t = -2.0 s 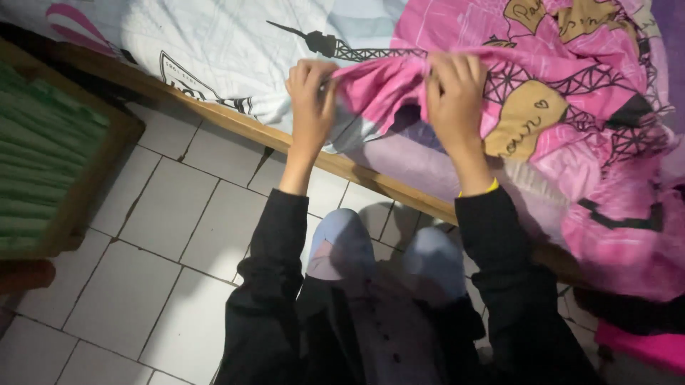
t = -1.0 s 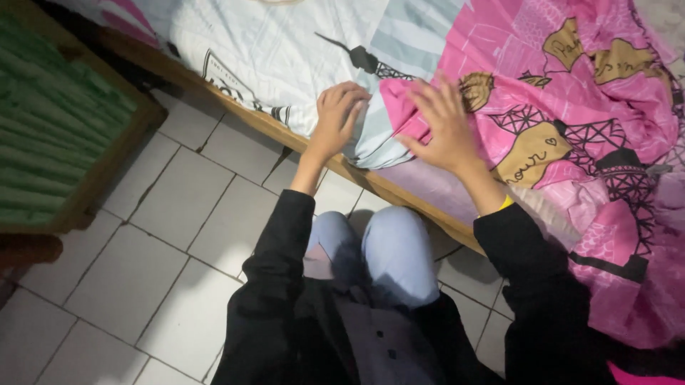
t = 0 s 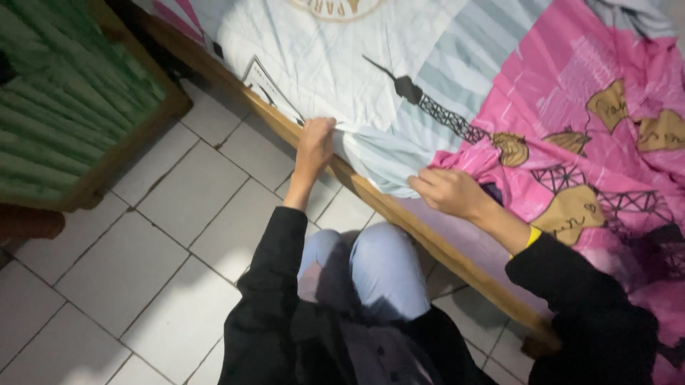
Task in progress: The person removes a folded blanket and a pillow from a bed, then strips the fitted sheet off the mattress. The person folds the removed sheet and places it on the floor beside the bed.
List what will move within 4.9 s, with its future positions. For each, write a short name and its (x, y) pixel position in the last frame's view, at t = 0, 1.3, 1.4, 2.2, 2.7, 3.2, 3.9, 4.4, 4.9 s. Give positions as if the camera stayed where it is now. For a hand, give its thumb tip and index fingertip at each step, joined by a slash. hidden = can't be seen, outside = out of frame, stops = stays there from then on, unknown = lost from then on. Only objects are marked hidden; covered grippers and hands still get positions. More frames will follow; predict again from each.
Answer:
white and pink Paris-print fitted sheet: (449, 102) (427, 26) (426, 23) (401, 40) (389, 42) outside outside outside (340, 2)
left hand: (331, 127)/(337, 123) (281, 79)/(287, 74) (270, 86)/(277, 75) (269, 99)/(267, 91) (262, 85)/(267, 86) outside outside (223, 49)/(207, 26) (227, 68)/(226, 63)
right hand: (418, 189)/(413, 184) (426, 81)/(415, 83) (420, 94)/(408, 96) (340, 139)/(331, 107) (353, 137)/(353, 135) (347, 8)/(355, 8) (337, 14)/(328, 22) (261, 83)/(252, 45) (278, 85)/(276, 83)

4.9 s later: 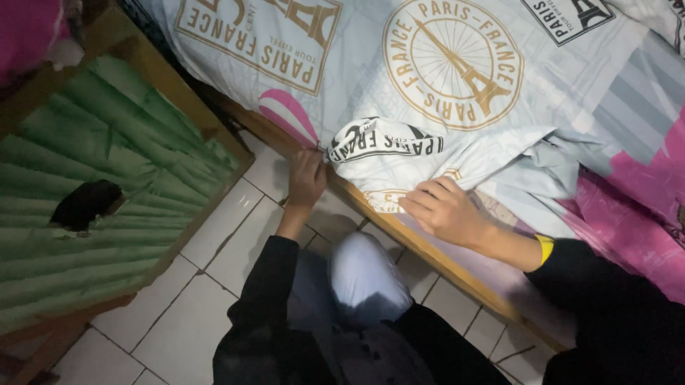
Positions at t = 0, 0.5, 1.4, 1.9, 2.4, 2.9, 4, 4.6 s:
white and pink Paris-print fitted sheet: (476, 112) (468, 78) (498, 33) (490, 37) (480, 11) outside outside outside
left hand: (325, 160)/(326, 156) (312, 59)/(320, 51) (329, 75)/(338, 47) (270, 103)/(269, 126) (261, 99)/(276, 106) outside outside (237, 80)/(244, 78)
right hand: (408, 208)/(404, 204) (461, 90)/(448, 91) (340, 140)/(328, 107) (340, 149)/(342, 129) (335, 124)/(334, 126) outside (237, 78)/(200, 7) (231, 70)/(227, 66)

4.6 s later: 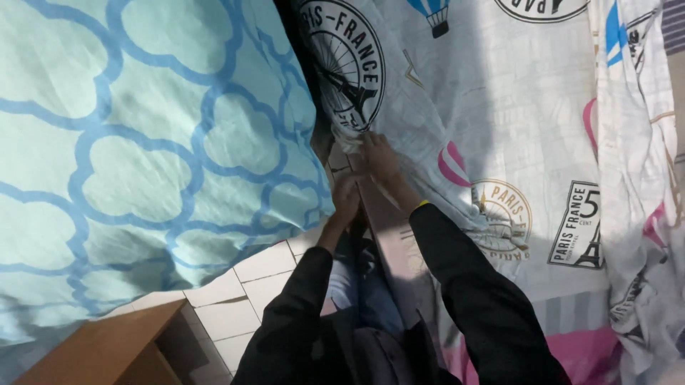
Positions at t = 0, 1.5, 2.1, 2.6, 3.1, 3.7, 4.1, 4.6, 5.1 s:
white and pink Paris-print fitted sheet: (503, 171) (518, 134) (517, 96) (514, 83) (520, 53) (525, 22) (527, 20) outside (495, 6)
left hand: (357, 186)/(363, 171) (422, 119)/(405, 90) (364, 86)/(366, 77) (355, 23)/(310, 11) (351, 6)/outside outside outside outside outside
right hand: (361, 148)/(360, 140) (427, 133)/(429, 116) (361, 67)/(374, 33) (372, 42)/(386, 15) (404, 33)/(398, 21) (460, 21)/(450, 12) (440, 32)/(435, 10) outside outside

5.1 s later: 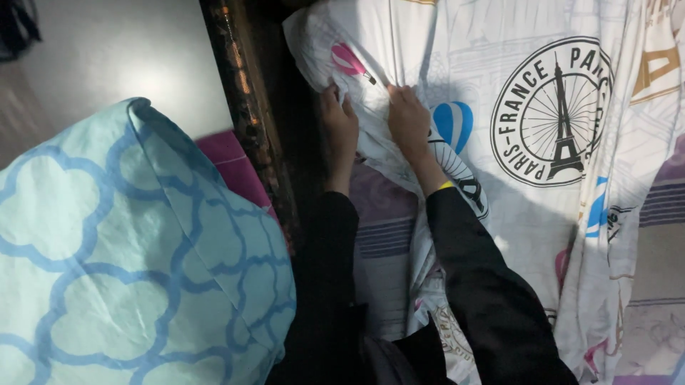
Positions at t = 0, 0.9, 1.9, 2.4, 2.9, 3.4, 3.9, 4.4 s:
white and pink Paris-print fitted sheet: (503, 182) (509, 184) (521, 189) (522, 182) (519, 180) (523, 183) (525, 191) (539, 168)
left hand: (346, 93)/(336, 82) (422, 123)/(424, 118) (414, 45)/(400, 36) (380, 58)/(373, 26) (381, 57)/(372, 62) (401, 104)/(399, 111) (414, 101)/(415, 99) (455, 40)/(426, 15)
right hand: (391, 98)/(389, 88) (467, 110)/(459, 97) (439, 91)/(452, 73) (430, 50)/(448, 34) (438, 55)/(437, 54) (455, 103)/(454, 100) (441, 132)/(447, 125) (512, 44)/(561, 30)

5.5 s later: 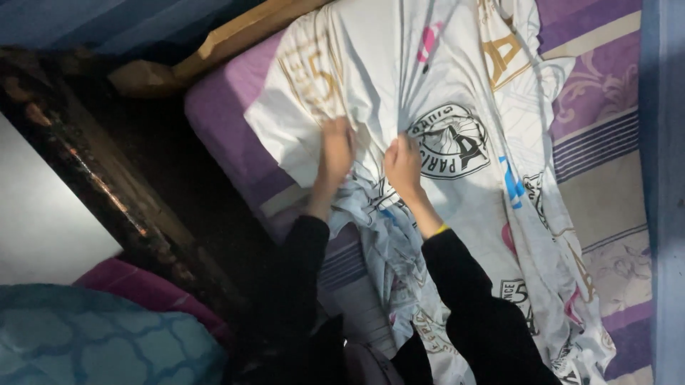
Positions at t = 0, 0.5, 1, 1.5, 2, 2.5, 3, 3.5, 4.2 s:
white and pink Paris-print fitted sheet: (455, 187) (462, 195) (479, 187) (459, 154) (450, 137) (453, 133) (451, 144) (457, 159) (461, 168)
left hand: (349, 131)/(350, 132) (389, 165)/(384, 170) (405, 116)/(388, 89) (408, 56)/(392, 23) (409, 57)/(391, 27) (395, 63)/(392, 52) (388, 65)/(391, 50) (388, 65)/(390, 53) (389, 62)/(401, 43)
right hand: (397, 140)/(395, 143) (401, 180)/(402, 174) (429, 122)/(444, 116) (441, 44)/(501, 16) (455, 30)/(485, 19) (479, 22)/(480, 21) (460, 65)/(457, 71) (449, 94)/(469, 85) (426, 65)/(425, 57)

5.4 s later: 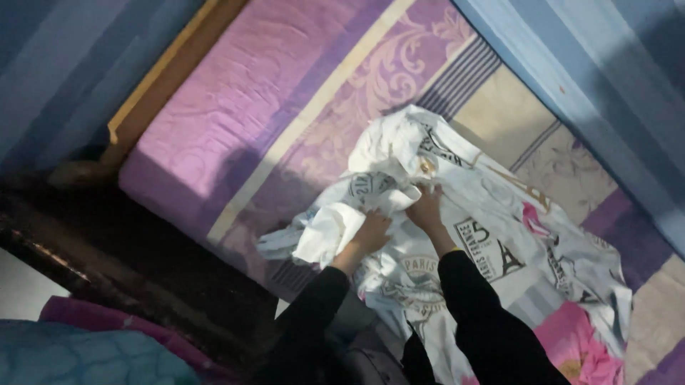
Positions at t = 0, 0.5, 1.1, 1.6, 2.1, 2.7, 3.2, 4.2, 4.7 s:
white and pink Paris-print fitted sheet: (460, 241) (476, 258) (502, 278) (551, 326) (540, 333) (527, 332) (522, 329) (557, 349) (562, 348)
left hand: (392, 235)/(390, 219) (330, 240)/(289, 217) (371, 248)/(353, 229) (478, 333)/(475, 306) (472, 319)/(472, 301) (400, 290)/(379, 277) (410, 296)/(400, 285) (535, 352)/(548, 339) (457, 278)/(456, 277)
right hand: (406, 204)/(407, 192) (372, 200)/(413, 171) (394, 211)/(406, 198) (523, 317)/(529, 318) (491, 328)/(504, 314) (426, 350)/(449, 327) (428, 326)/(431, 313) (528, 354)/(535, 350) (511, 319)/(537, 319)

